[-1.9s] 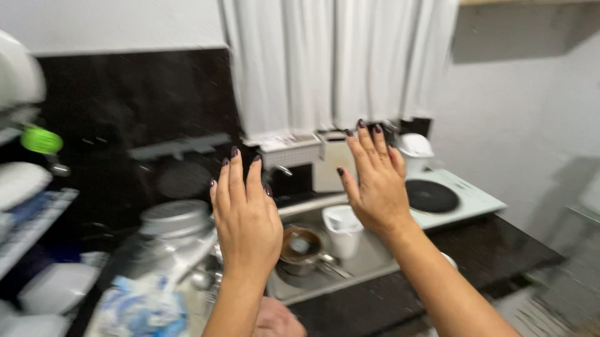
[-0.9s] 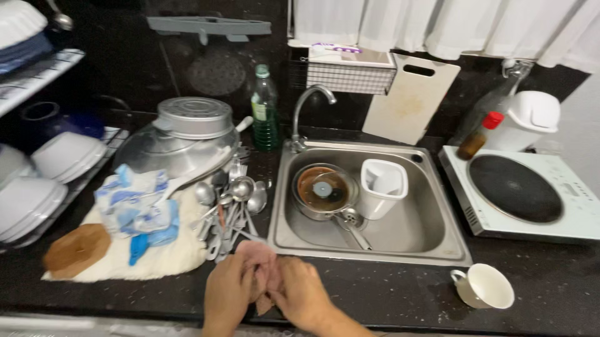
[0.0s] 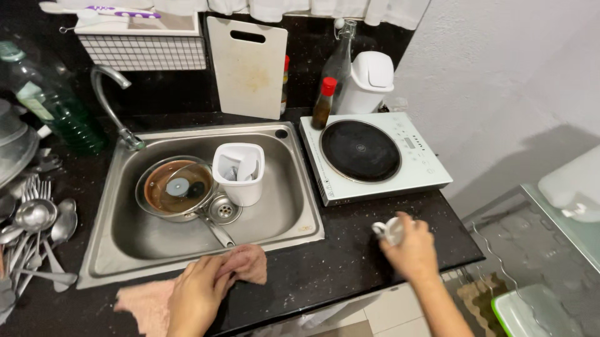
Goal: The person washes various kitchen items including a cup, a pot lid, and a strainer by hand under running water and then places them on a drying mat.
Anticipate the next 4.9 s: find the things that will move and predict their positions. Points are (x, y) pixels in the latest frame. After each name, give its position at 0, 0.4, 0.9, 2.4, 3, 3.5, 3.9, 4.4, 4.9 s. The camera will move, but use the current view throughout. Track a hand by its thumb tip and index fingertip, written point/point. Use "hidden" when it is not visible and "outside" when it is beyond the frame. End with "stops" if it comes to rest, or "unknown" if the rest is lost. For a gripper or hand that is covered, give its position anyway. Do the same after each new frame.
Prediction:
pink cloth: (192, 288) (229, 284) (218, 258) (245, 280) (242, 289) stops
white cup: (392, 231) (419, 230) (419, 230) (419, 230) (419, 230) (419, 230) (419, 230) hidden hidden
white plastic container lid: (238, 164) (238, 164) (238, 164) (238, 164) (238, 164) (237, 152) (259, 215) (245, 220) (245, 220)
gray scrubbing cloth: hidden hidden hidden hidden hidden hidden (229, 169) (247, 158) (269, 145)
left hand: (230, 276)/(226, 259) (191, 278)/(179, 270) (133, 276)/(135, 277) (150, 322)/(141, 285) (210, 186)/(193, 175) (218, 162)/(212, 158) (233, 219)/(234, 220) (231, 200)/(215, 174) (345, 231)/(336, 209)
right hand: (384, 243)/(399, 214) (371, 231)/(388, 200) (261, 216)/(263, 216) (216, 294)/(233, 256) (262, 159)/(263, 166) (255, 146)/(259, 152) (253, 170)/(254, 167) (240, 193)/(235, 191) (283, 158)/(263, 142)

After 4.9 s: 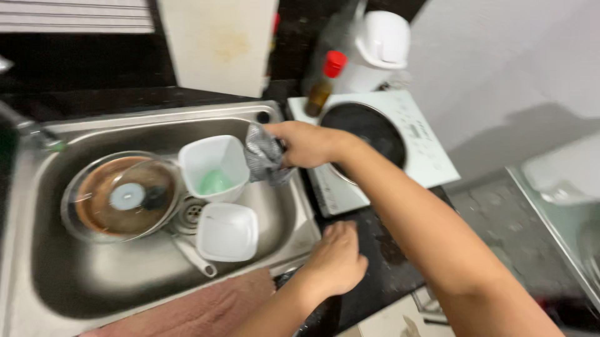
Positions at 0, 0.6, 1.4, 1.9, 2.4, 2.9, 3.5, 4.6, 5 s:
white cup: hidden (426, 222) (140, 224) (90, 227) (131, 238) (135, 226) (158, 244) (156, 255) (156, 255)
gray scrubbing cloth: (265, 154) (441, 228) (65, 258) (37, 233) (134, 207) (157, 222) (189, 186) (200, 175) (105, 201)
large glass lid with gray knob: (126, 197) (126, 197) (126, 197) (126, 197) (126, 197) (126, 197) (126, 197) (97, 205) (96, 209)
left hand: (361, 258)/(348, 227) (433, 250)/(428, 221) (78, 218)/(109, 208) (13, 213)/(49, 209) (64, 236)/(99, 229) (120, 243)/(126, 233) (156, 266)/(156, 267) (47, 220)/(43, 214) (36, 222)/(32, 200)
right hand: (282, 166)/(254, 146) (432, 246)/(438, 227) (59, 277)/(51, 246) (49, 228)/(41, 234) (130, 201)/(131, 209) (161, 233)/(157, 229) (211, 195)/(207, 182) (227, 190)/(222, 187) (157, 214)/(143, 186)

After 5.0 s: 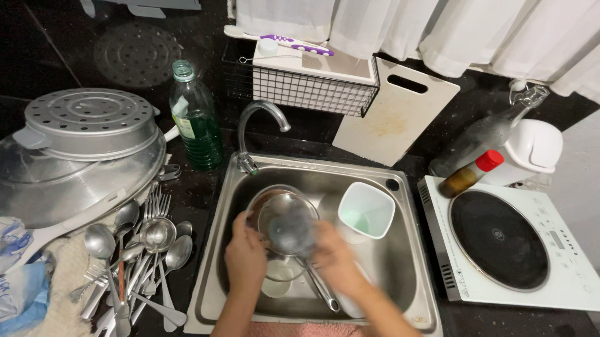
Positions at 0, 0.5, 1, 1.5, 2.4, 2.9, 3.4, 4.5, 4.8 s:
gray scrubbing cloth: (293, 231) (311, 219) (313, 231) (325, 222) (356, 232) (351, 222) (382, 223) (330, 210) (302, 228)
large glass lid with gray knob: (277, 232) (273, 233) (274, 254) (295, 235) (347, 212) (338, 207) (354, 236) (347, 299) (347, 299)
small glass lid with black knob: hidden hidden hidden hidden hidden hidden (294, 231) (304, 239) (282, 253)
left hand: (248, 232)/(246, 214) (243, 217)/(241, 197) (241, 214)/(245, 197) (255, 209)/(266, 199) (306, 209)/(310, 201) (301, 212)/(299, 199) (266, 229)/(272, 226) (283, 224)/(288, 221) (254, 223)/(262, 225)
right hand: (318, 251)/(313, 225) (309, 244)/(313, 249) (314, 227)/(311, 221) (331, 218)/(329, 209) (351, 231)/(352, 222) (360, 222)/(361, 211) (375, 237)/(376, 229) (302, 238)/(313, 226) (290, 255)/(293, 233)

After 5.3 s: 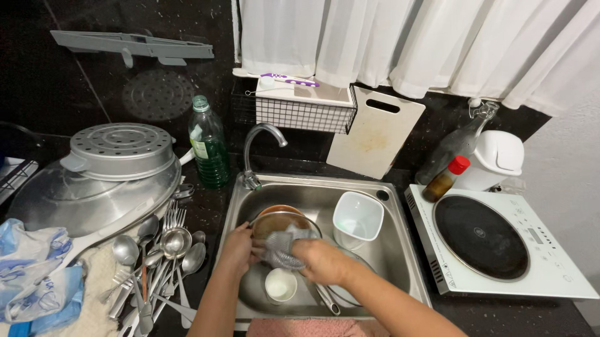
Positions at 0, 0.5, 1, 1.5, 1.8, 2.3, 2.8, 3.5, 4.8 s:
gray scrubbing cloth: (284, 248) (277, 223) (294, 208) (287, 210) (288, 229) (291, 215) (284, 208) (318, 235) (354, 227)
small glass lid with black knob: (284, 240) (287, 255) (298, 248) (294, 255) (295, 252) (298, 247) (294, 246) (309, 224) (276, 236)
left hand: (248, 229)/(254, 220) (274, 225)/(285, 226) (278, 228)/(284, 236) (284, 223)/(289, 234) (279, 227)/(284, 236) (280, 228)/(285, 235) (276, 229)/(284, 236) (304, 242)/(303, 241) (253, 224)/(253, 223)
right hand: (296, 270)/(295, 259) (288, 221)/(285, 209) (303, 196)/(303, 210) (280, 210)/(279, 192) (286, 206)/(286, 211) (287, 193)/(292, 213) (285, 187)/(287, 201) (323, 212)/(308, 222) (336, 207)/(351, 191)

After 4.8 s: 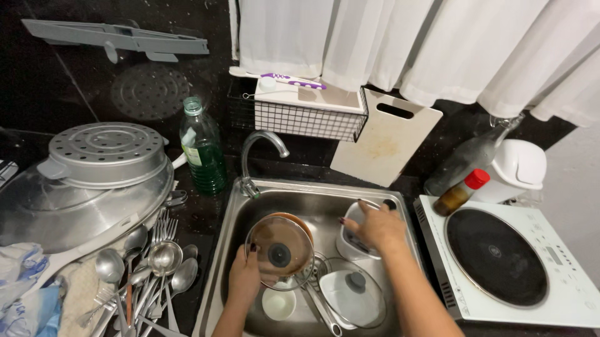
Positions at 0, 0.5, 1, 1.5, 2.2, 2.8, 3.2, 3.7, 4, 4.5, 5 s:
small glass lid with black knob: (278, 253) (279, 250) (303, 224) (282, 231) (291, 221) (298, 234) (298, 237) (292, 233) (284, 240) (279, 228) (294, 232)
left hand: (253, 240)/(254, 237) (251, 239)/(257, 240) (271, 214)/(278, 218) (258, 220)/(268, 222) (287, 184)/(264, 187) (276, 206)/(280, 214) (281, 214)/(289, 211) (260, 208)/(268, 215) (262, 217)/(273, 214) (252, 208)/(261, 200) (273, 203)/(283, 201)
right hand: (345, 223)/(361, 204) (242, 211)/(238, 197) (280, 219)/(280, 194) (281, 238)/(278, 213) (306, 207)/(299, 213) (323, 211)/(319, 213) (298, 202)/(304, 184) (299, 200)/(311, 214) (286, 262)/(276, 250) (285, 247)/(279, 225) (278, 233)/(281, 204)

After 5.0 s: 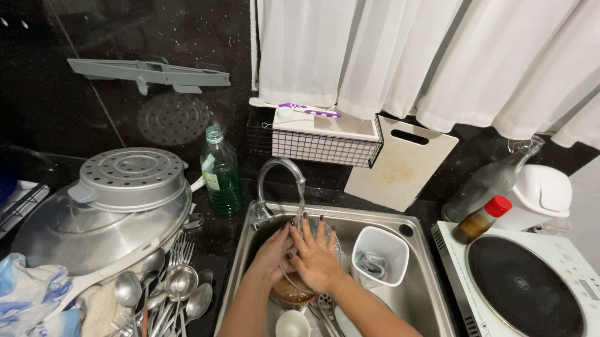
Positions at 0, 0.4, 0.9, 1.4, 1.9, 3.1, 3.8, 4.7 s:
small glass lid with black knob: (307, 256) (299, 252) (298, 255) (303, 262) (283, 273) (127, 322) (117, 334) (117, 334)
blue and white plastic bag: (34, 298) (34, 298) (34, 298) (34, 298) (34, 298) (23, 303) (44, 294) (48, 298)
left hand: (287, 226)/(296, 223) (272, 238)/(276, 247) (256, 256)/(262, 246) (269, 259)/(272, 247) (174, 307)/(158, 297) outside outside/(19, 322) outside
right hand: (291, 257)/(295, 226) (318, 255)/(310, 245) (326, 259)/(325, 242) (326, 269)/(324, 253) (315, 272)/(309, 264) (165, 309)/(164, 300) (270, 215)/(278, 205) (44, 328)/(48, 308)

